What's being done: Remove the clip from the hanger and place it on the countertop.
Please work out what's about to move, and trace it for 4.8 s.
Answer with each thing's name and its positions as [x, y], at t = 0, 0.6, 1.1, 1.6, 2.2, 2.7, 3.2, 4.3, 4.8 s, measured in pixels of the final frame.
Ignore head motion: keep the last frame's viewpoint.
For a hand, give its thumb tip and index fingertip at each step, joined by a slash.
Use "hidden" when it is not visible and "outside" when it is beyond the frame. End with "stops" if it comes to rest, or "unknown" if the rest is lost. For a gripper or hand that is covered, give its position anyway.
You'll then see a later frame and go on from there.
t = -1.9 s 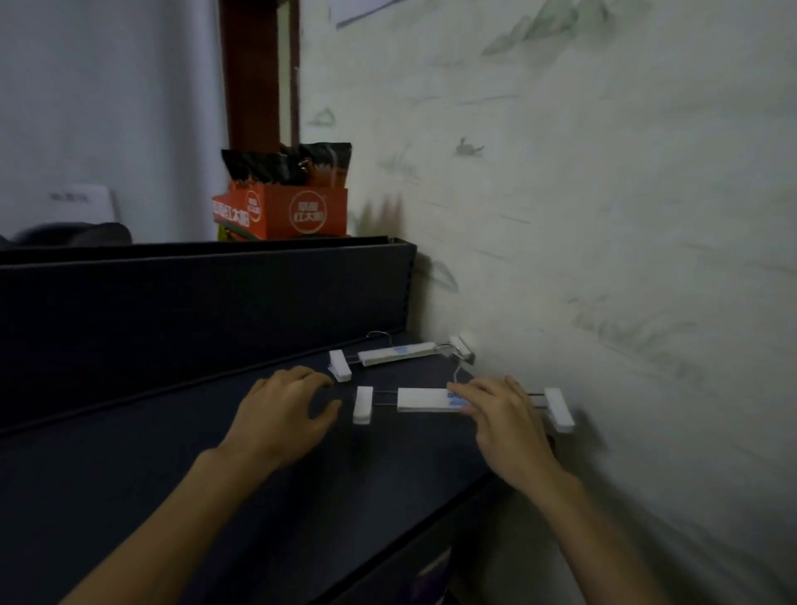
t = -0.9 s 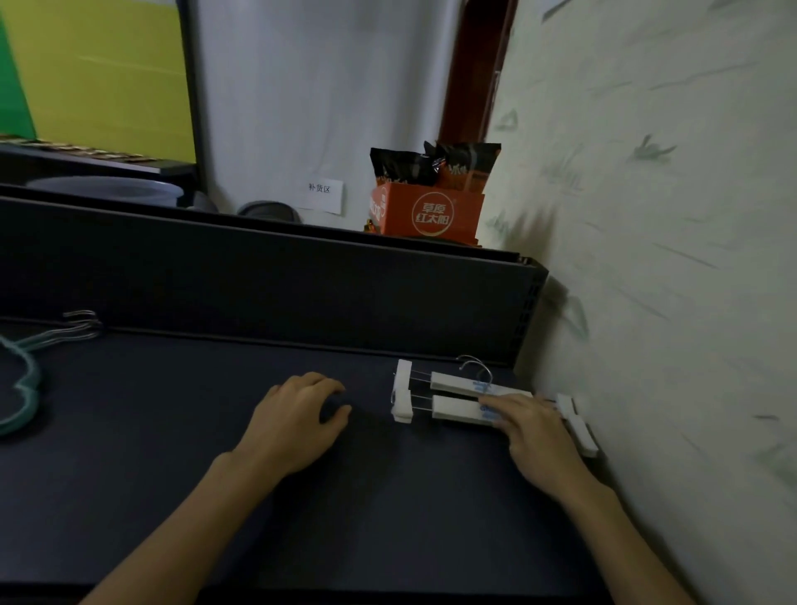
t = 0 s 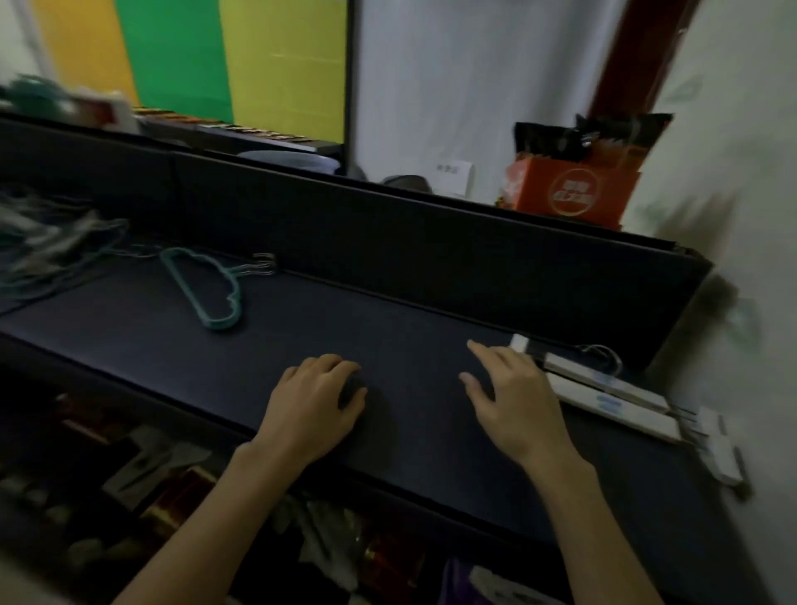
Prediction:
left hand: [367, 385]/[361, 358] outside outside outside outside outside outside outside outside
right hand: [464, 372]/[473, 337] [58, 433]/[81, 384] outside outside outside outside outside outside outside

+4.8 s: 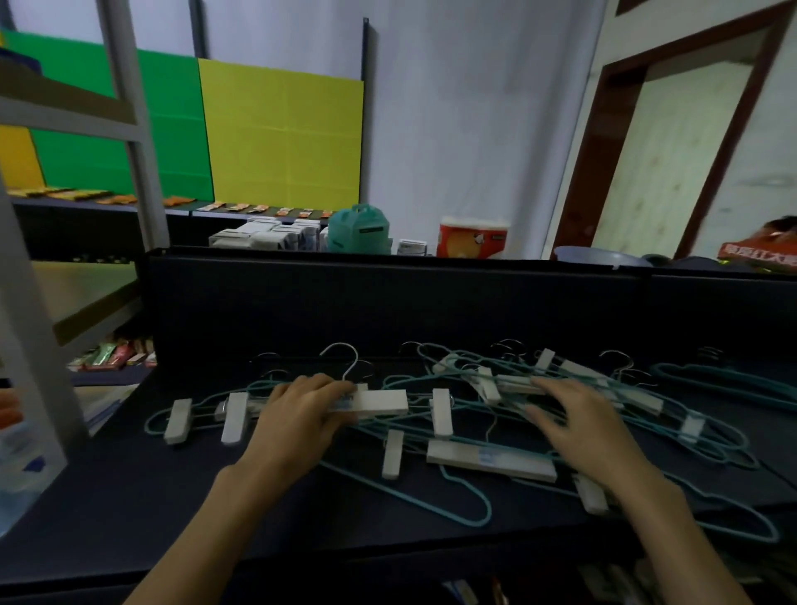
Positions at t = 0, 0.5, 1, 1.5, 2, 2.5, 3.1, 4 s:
white clip hanger: [339, 403] [361, 395] [365, 388] [489, 433] [725, 576] outside outside [781, 407]
teal wire hanger: [517, 379] [517, 379] [536, 370] [702, 495] outside outside outside outside
left hand: [356, 409]/[357, 376] [362, 406]/[370, 379] [371, 397]/[378, 371] [491, 450]/[498, 423] outside/[745, 569] outside outside outside/[794, 389]
right hand: [522, 403]/[527, 372] [521, 394]/[520, 358] [522, 390]/[534, 343] [642, 499]/[696, 449] outside outside outside outside

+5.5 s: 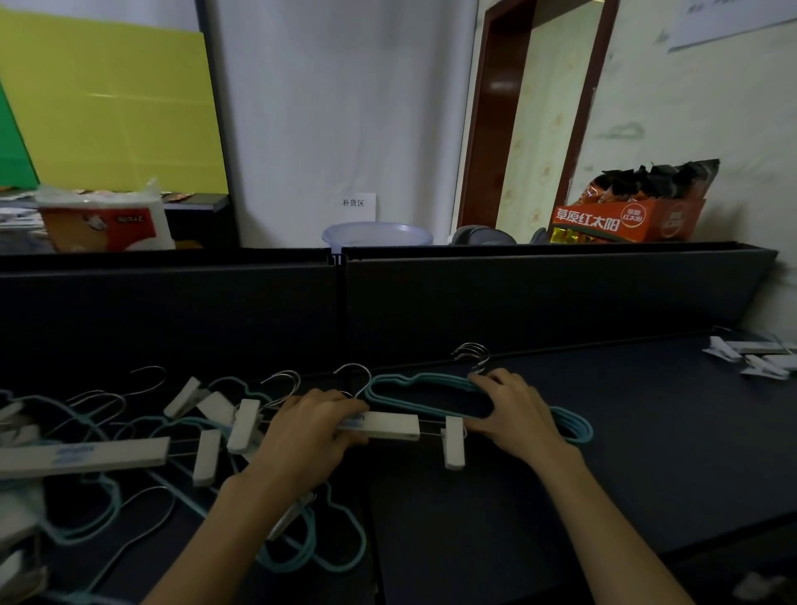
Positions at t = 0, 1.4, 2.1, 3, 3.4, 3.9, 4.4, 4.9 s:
white clip hanger: [351, 424] [783, 558] outside outside outside outside outside outside
teal wire hanger: [476, 402] [460, 404] stops
left hand: [369, 424]/[376, 389] [734, 567]/[746, 524] outside outside outside/[789, 322] [788, 345]/[776, 329] [781, 349]/[760, 335] [732, 465]/[706, 446]
right hand: [454, 415]/[468, 364] outside outside outside outside outside outside [796, 422]/[763, 381]

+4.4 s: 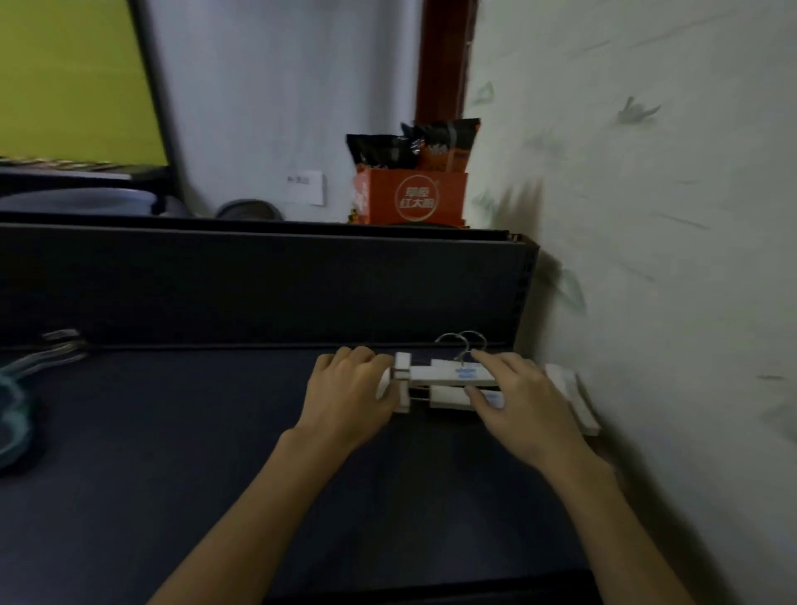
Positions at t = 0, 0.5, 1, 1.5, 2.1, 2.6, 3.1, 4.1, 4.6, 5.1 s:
left hand: [398, 377]/[397, 354] [83, 533]/[72, 500] outside unknown
right hand: [467, 384]/[473, 343] [199, 485]/[223, 418] outside unknown

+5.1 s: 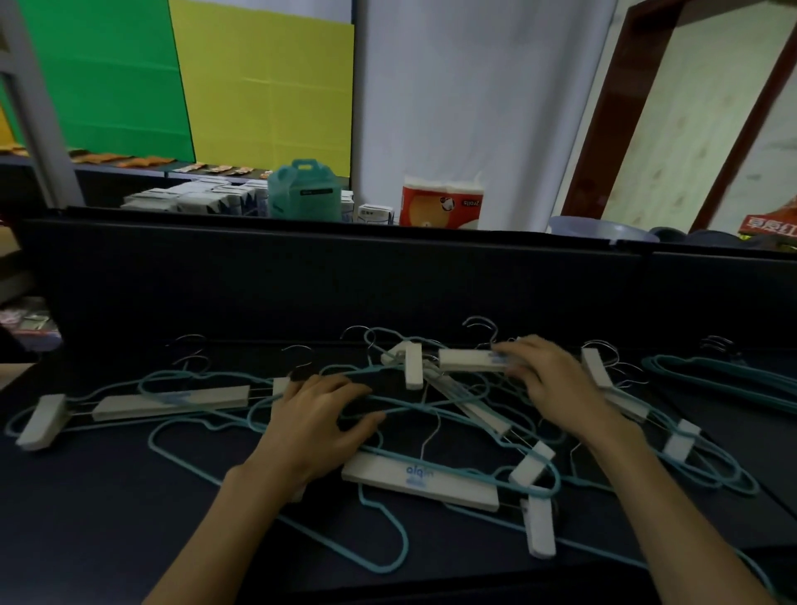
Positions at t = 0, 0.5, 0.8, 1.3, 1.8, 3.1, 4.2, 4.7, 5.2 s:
white clip hanger: [498, 362] [521, 359] [531, 377] [659, 516] outside outside outside outside outside
teal wire hanger: [411, 443] [408, 437] [407, 429] [480, 470] [681, 567] [735, 402] [674, 397] [646, 382] [646, 382]
left hand: [383, 415]/[372, 388] [415, 468]/[403, 389] [406, 464]/[391, 387] [473, 538]/[450, 449] outside/[713, 549] outside [790, 398]/[731, 359] outside outside
right hand: [511, 364]/[492, 345] [536, 366]/[520, 340] [548, 387]/[530, 352] [681, 540]/[666, 485] outside outside outside outside outside

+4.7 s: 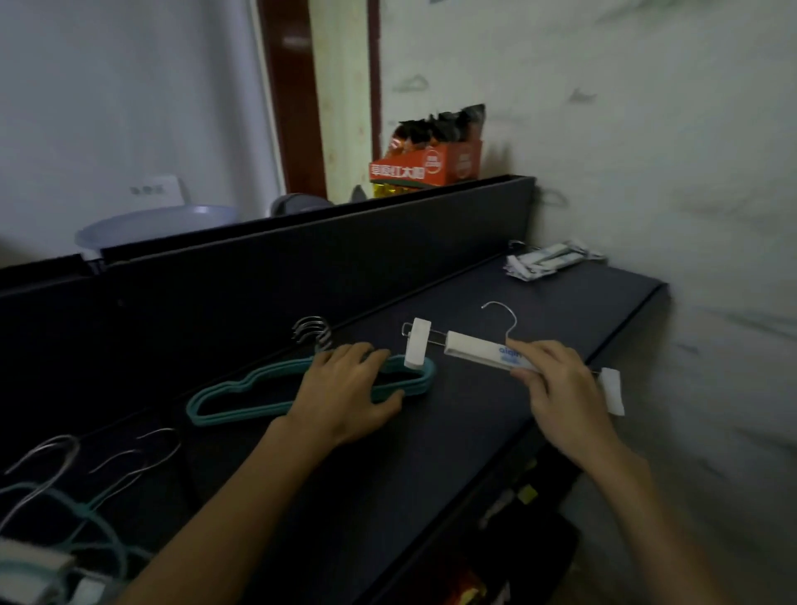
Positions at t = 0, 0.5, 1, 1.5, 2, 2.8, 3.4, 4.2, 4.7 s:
white clip hanger: [507, 357] [736, 374] outside [724, 285] [602, 243] [583, 235] [603, 232] hidden hidden
left hand: [406, 390]/[391, 342] [624, 380]/[590, 353] [694, 364]/[657, 345] [623, 285]/[604, 271] [536, 271]/[521, 264] [542, 271]/[520, 264] [549, 310]/[522, 308] outside unknown
right hand: [518, 369]/[509, 339] [753, 391]/[741, 361] outside [734, 293]/[722, 276] [600, 252]/[590, 239] [564, 248]/[550, 237] [561, 284]/[537, 264] outside outside

